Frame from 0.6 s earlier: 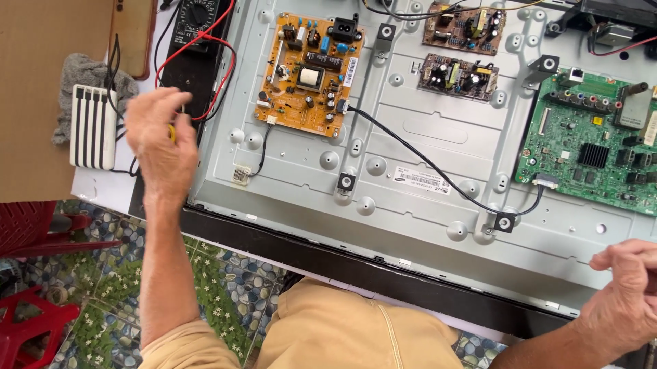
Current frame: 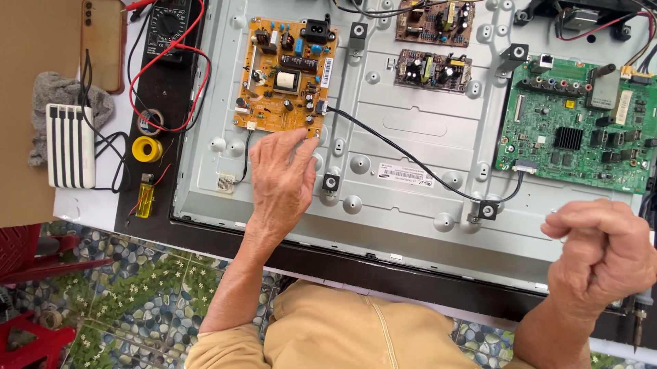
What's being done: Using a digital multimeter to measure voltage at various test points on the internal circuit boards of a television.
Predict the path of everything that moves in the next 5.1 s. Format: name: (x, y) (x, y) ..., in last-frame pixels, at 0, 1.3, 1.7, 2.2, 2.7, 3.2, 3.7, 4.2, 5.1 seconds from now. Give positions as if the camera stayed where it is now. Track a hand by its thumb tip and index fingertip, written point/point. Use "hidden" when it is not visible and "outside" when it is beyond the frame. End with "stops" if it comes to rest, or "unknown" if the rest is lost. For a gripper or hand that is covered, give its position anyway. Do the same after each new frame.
left hand: (311, 155)/(316, 139) (321, 115)/(330, 110) (326, 117)/(333, 112) (320, 124)/(331, 112) (326, 116)/(328, 104) (329, 86)/(315, 61) (324, 88)/(316, 59) (455, 237)/(454, 237) (457, 261)/(458, 262)
right hand: (587, 213)/(565, 216) (534, 173)/(537, 170) (545, 164)/(532, 154) (539, 161)/(530, 155) (537, 164)/(529, 155) (536, 164)/(528, 154) (535, 164)/(527, 154) (539, 165)/(530, 155) outside

